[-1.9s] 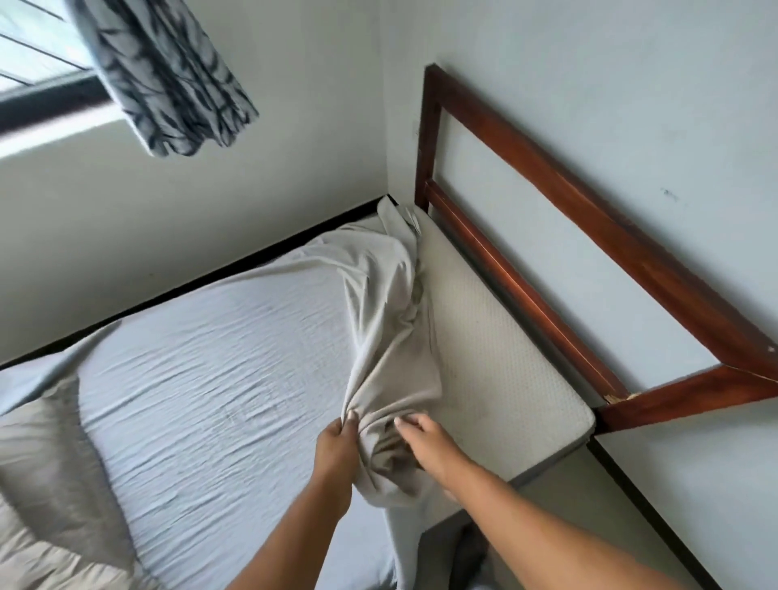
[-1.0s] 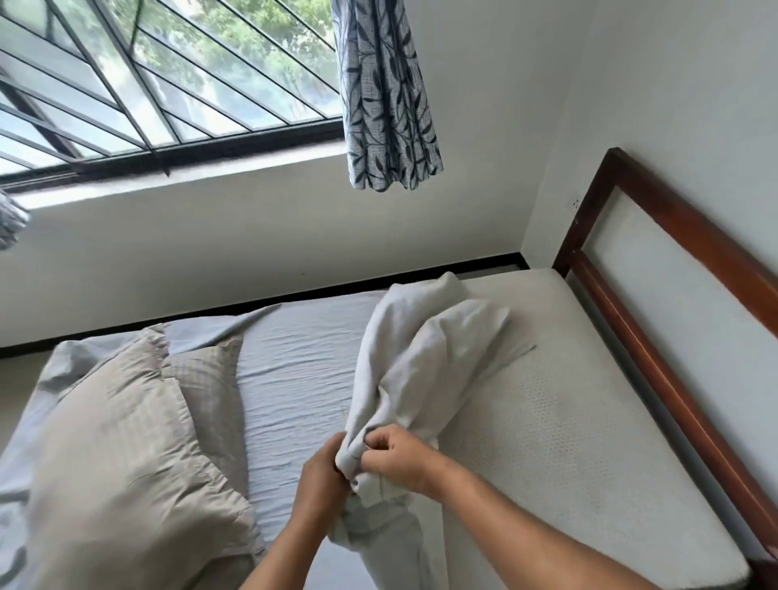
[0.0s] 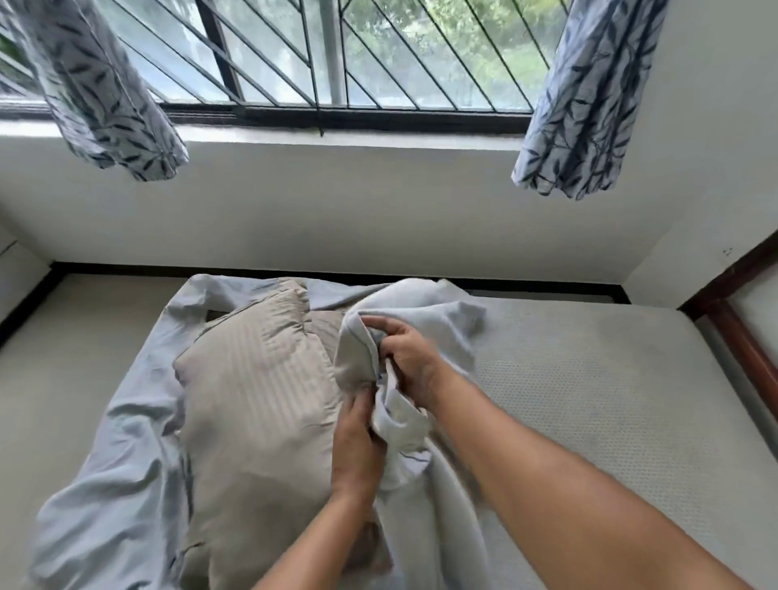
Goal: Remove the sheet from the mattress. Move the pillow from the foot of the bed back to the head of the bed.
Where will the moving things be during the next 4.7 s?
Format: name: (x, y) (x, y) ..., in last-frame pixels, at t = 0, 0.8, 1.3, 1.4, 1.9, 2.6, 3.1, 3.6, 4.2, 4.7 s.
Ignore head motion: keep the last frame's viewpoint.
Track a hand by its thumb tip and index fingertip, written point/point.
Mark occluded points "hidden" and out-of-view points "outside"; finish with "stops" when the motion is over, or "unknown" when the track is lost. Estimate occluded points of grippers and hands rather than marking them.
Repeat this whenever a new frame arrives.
light grey bed sheet: (395, 420) (391, 417) (398, 400) stops
beige striped pillow: (261, 426) (261, 426) (261, 426) (261, 426) (273, 420) (264, 408) (432, 392) (617, 428) (596, 414) (596, 414)
beige wrinkled pillow: (325, 328) (325, 328) (325, 328) (325, 328) (325, 328) (325, 328) (325, 328) (325, 328) (325, 328) (287, 413)
left hand: (381, 416)/(385, 392) (418, 487)/(415, 456) (311, 477)/(279, 458) (285, 484)/(246, 472) (239, 480)/(218, 507) (179, 393)/(175, 410) (386, 379)/(379, 396) (593, 407)/(579, 419) (562, 486)/(540, 484) (358, 494)/(339, 516)
right hand: (370, 357)/(351, 331) (434, 464)/(439, 434) (358, 461)/(366, 434) (340, 462)/(352, 435) (296, 455)/(345, 419) (305, 373)/(308, 390) (508, 380)/(504, 400) (721, 435)/(717, 450) (613, 468)/(630, 462) (411, 488)/(412, 467)

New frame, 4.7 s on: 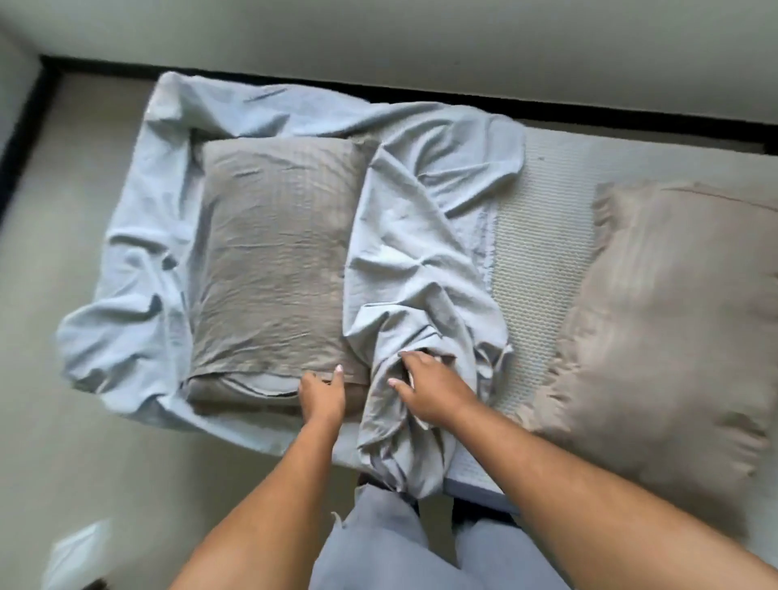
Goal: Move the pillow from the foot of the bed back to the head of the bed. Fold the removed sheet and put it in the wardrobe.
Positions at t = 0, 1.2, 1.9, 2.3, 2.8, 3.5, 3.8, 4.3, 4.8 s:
light grey bed sheet: (401, 274) (173, 323) (173, 323) (173, 323) (173, 323) (332, 276) (323, 281) (263, 282) (217, 303)
beige wrinkled pillow: (277, 268) (216, 228) (375, 270) (511, 325) (766, 339) (737, 339) stops
left hand: (340, 368)/(320, 383) (185, 289)/(174, 287) (342, 411)/(334, 376) (391, 326)/(410, 347) (667, 329)/(634, 294) (466, 389)/(456, 365) (423, 411)/(424, 394) (396, 361)/(394, 361) (342, 314)/(358, 313)
right hand: (392, 379)/(402, 353) (232, 251)/(227, 265) (395, 270)/(401, 255) (630, 258)/(621, 262) outside (585, 373)/(607, 336) (488, 407)/(498, 390) (442, 355)/(425, 374) (364, 321)/(356, 316)

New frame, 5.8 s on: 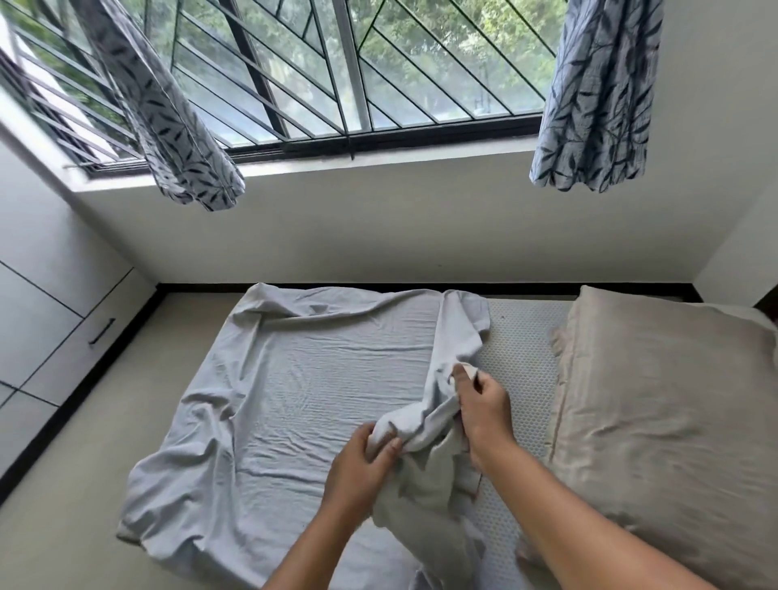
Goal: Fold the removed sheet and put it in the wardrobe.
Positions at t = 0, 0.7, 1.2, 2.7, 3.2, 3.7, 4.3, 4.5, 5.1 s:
light grey bed sheet: (328, 426) (324, 426) (329, 428) (319, 422) (327, 424) (324, 410) (316, 419) (312, 419) (239, 392)
left hand: (408, 443)/(392, 427) (372, 411)/(392, 410) (349, 424)/(367, 422) (350, 430)/(354, 435) (320, 423)/(300, 461) (338, 416)/(342, 421) (313, 426)/(360, 447) (270, 427)/(311, 448) (178, 473)/(182, 481)
right hand: (455, 366)/(451, 387) (407, 440)/(395, 418) (447, 414)/(430, 409) (363, 391)/(365, 375) (421, 350)/(419, 351) (316, 473)/(300, 435) (368, 426)/(384, 457) (351, 438)/(342, 463) (160, 442)/(153, 444)

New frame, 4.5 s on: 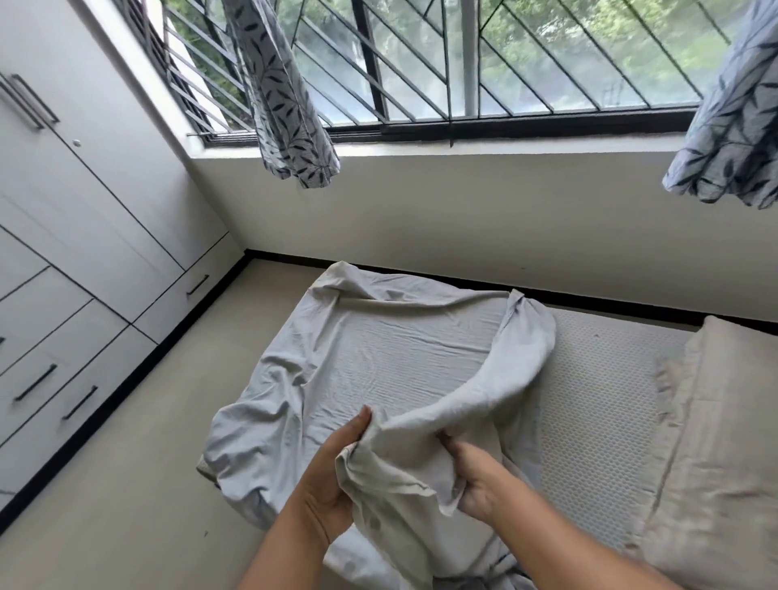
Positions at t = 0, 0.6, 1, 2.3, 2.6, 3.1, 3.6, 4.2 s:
light grey bed sheet: (389, 408) (285, 356) (297, 373) (395, 377) (419, 383) (422, 371) (437, 373) (451, 366)
left hand: (371, 412)/(410, 443) (257, 430)/(260, 438) (226, 452)/(212, 465) (379, 413)/(376, 432) (418, 443)/(423, 452) (385, 368)/(381, 367) (390, 373)/(394, 388) (430, 408)/(425, 408)
right hand: (434, 437)/(420, 460) (252, 400)/(246, 401) (231, 419)/(237, 413) (396, 392)/(394, 396) (435, 387)/(430, 386) (448, 382)/(442, 378) (436, 387)/(426, 383) (441, 384)/(435, 381)

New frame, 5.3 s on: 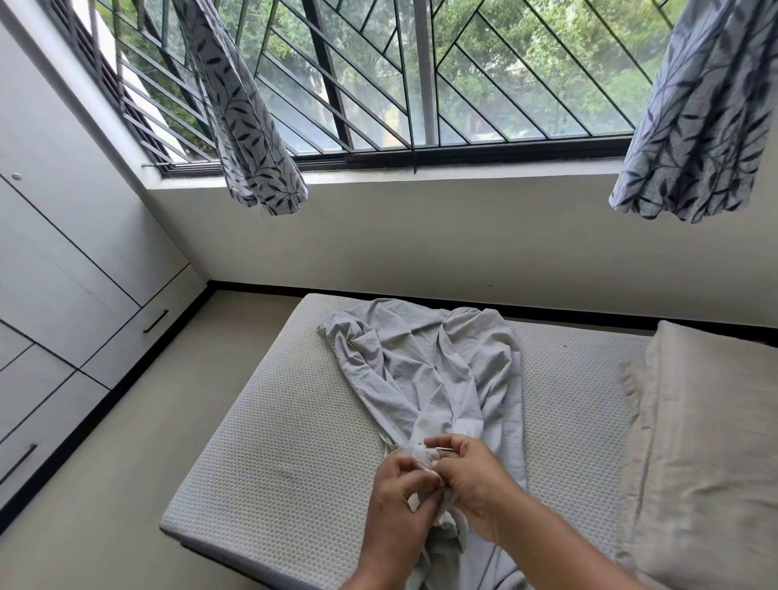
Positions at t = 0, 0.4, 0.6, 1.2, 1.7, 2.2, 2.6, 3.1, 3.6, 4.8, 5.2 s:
light grey bed sheet: (438, 401) (435, 404) (436, 405) (436, 409) (429, 416) (379, 382) (345, 386) (309, 357) (332, 380) (306, 413) (276, 415)
left hand: (450, 492)/(445, 484) (417, 481)/(410, 470) (415, 468)/(420, 462) (412, 457)/(429, 481) (421, 474)/(421, 485) (352, 341)/(375, 362) (337, 424)/(345, 435) (283, 280)/(299, 289) (294, 319)/(304, 335) (250, 331)/(255, 341) (263, 320)/(270, 325)
right hand: (432, 476)/(424, 450) (441, 492)/(428, 453) (439, 494)/(421, 466) (434, 494)/(418, 469) (400, 509)/(385, 495) (346, 434)/(354, 442) (255, 433)/(260, 433) (245, 385)/(246, 395) (252, 394)/(265, 412) (219, 435)/(226, 438) (164, 456)/(169, 454)

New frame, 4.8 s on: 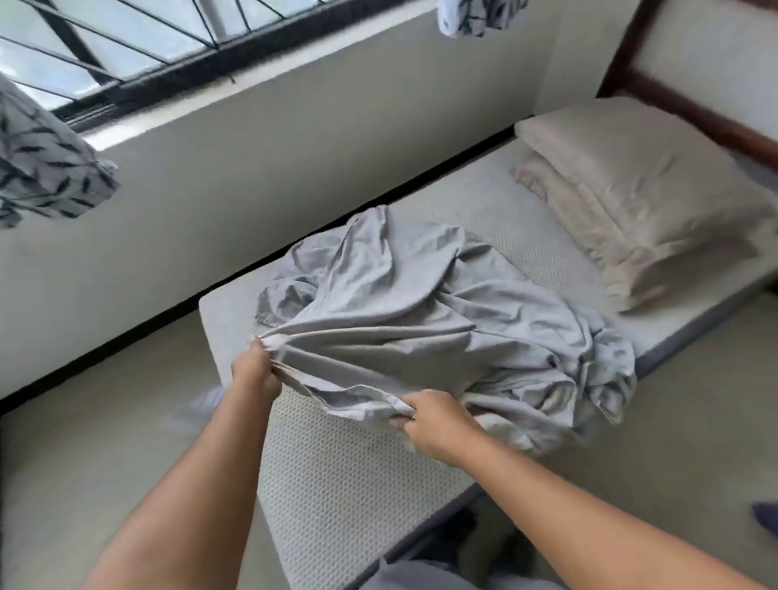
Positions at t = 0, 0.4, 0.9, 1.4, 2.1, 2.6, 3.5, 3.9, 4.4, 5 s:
light grey bed sheet: (432, 335) (401, 365) (332, 439) (343, 368) (334, 341) (319, 329) (303, 288) (300, 293) (295, 293) (300, 286)
left hand: (260, 336)/(268, 345) (249, 320)/(256, 323) (215, 332)/(236, 340) (261, 380)/(259, 384) (250, 398)/(257, 403) (266, 321)/(270, 328) (238, 321)/(233, 324) (272, 302)/(283, 309) (273, 271)/(272, 265) (245, 300)/(249, 299)
right hand: (393, 420)/(396, 419) (348, 505)/(347, 500) outside/(253, 584) (286, 549)/(297, 533) (263, 391)/(267, 389) (209, 380)/(223, 382) (255, 315)/(266, 319) (251, 320)/(250, 307) (209, 337)/(234, 310) (266, 283)/(267, 289)

